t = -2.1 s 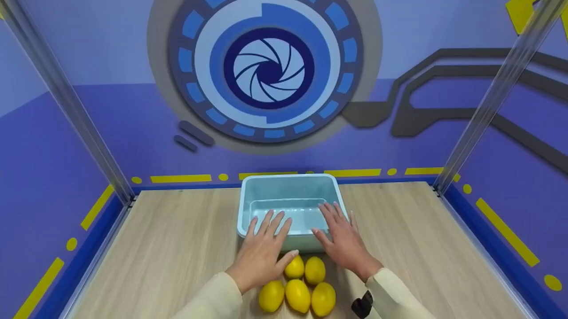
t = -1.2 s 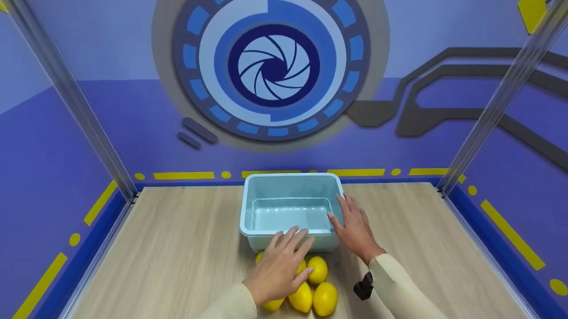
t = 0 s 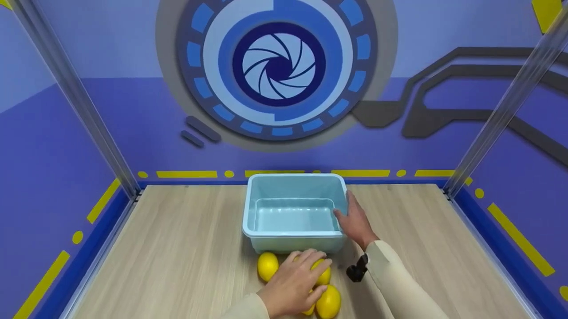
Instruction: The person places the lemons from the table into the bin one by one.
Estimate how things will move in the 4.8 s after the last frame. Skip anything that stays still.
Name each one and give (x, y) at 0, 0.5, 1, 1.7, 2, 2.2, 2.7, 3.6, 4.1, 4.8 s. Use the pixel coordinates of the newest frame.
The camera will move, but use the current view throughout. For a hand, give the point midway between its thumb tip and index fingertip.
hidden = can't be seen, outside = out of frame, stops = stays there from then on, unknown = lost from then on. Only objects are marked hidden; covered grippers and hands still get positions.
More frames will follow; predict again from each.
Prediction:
left hand: (334, 276) (338, 284) (341, 294) (344, 305) (345, 306) (346, 309) (346, 312) (344, 313) (347, 316) (348, 318)

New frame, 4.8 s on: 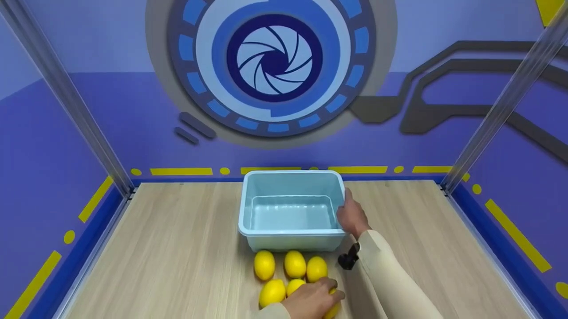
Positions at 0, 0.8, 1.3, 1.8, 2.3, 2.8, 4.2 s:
yellow lemon: (331, 304) (332, 304) (333, 303) (334, 303) (334, 302) (334, 298) (327, 291)
left hand: (345, 317) (346, 315) (346, 314) (346, 313) (346, 309) (342, 303) (335, 294)

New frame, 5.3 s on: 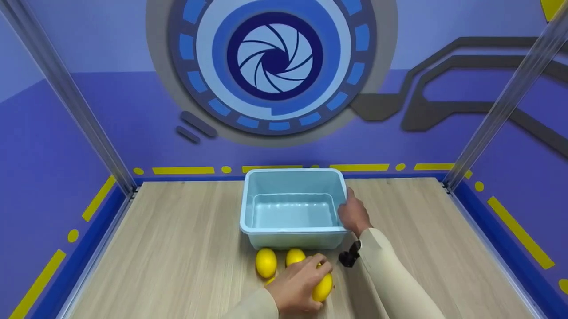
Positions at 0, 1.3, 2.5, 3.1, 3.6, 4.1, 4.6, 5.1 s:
yellow lemon: (321, 284) (318, 267) (313, 258) (310, 254) (307, 251) (304, 246) (303, 240) (298, 234)
left hand: (331, 290) (331, 273) (325, 264) (323, 260) (321, 257) (319, 253) (316, 247) (312, 239)

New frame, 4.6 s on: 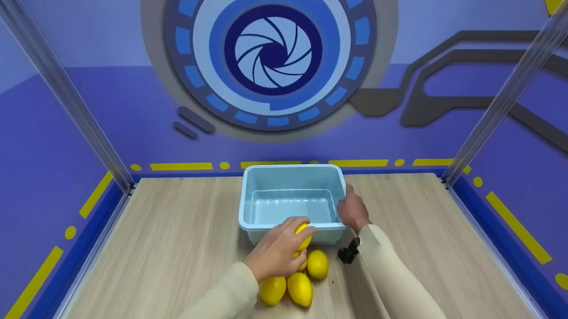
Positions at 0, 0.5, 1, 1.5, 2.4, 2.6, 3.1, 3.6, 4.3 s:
yellow lemon: (302, 237) (297, 230) (292, 223) (288, 218) (282, 213) (281, 211) (276, 206) (271, 204) (269, 207)
left hand: (316, 243) (311, 235) (307, 227) (302, 221) (295, 214) (294, 211) (288, 208) (283, 207) (283, 212)

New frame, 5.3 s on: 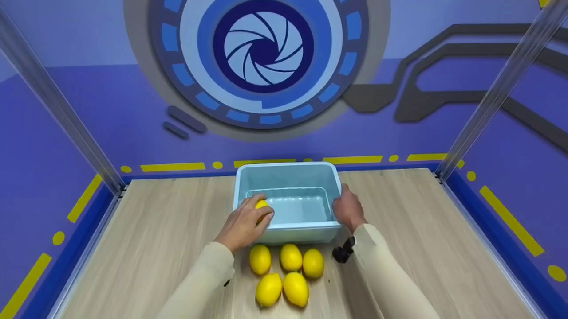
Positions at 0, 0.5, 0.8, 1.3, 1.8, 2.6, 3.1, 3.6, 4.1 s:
left hand: (277, 218) (281, 226) (281, 229) (279, 235) (278, 236) (272, 236) (276, 234) (279, 233) (283, 234)

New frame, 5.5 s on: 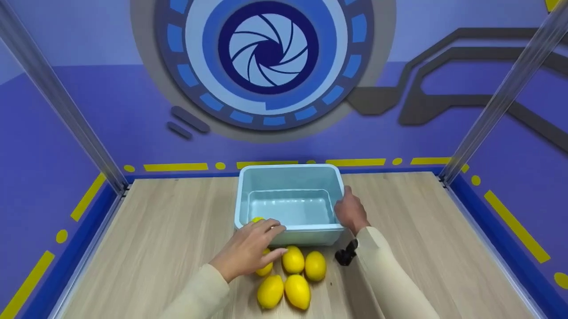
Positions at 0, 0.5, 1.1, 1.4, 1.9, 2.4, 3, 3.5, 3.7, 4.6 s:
left hand: (291, 242) (288, 250) (281, 256) (279, 259) (274, 263) stops

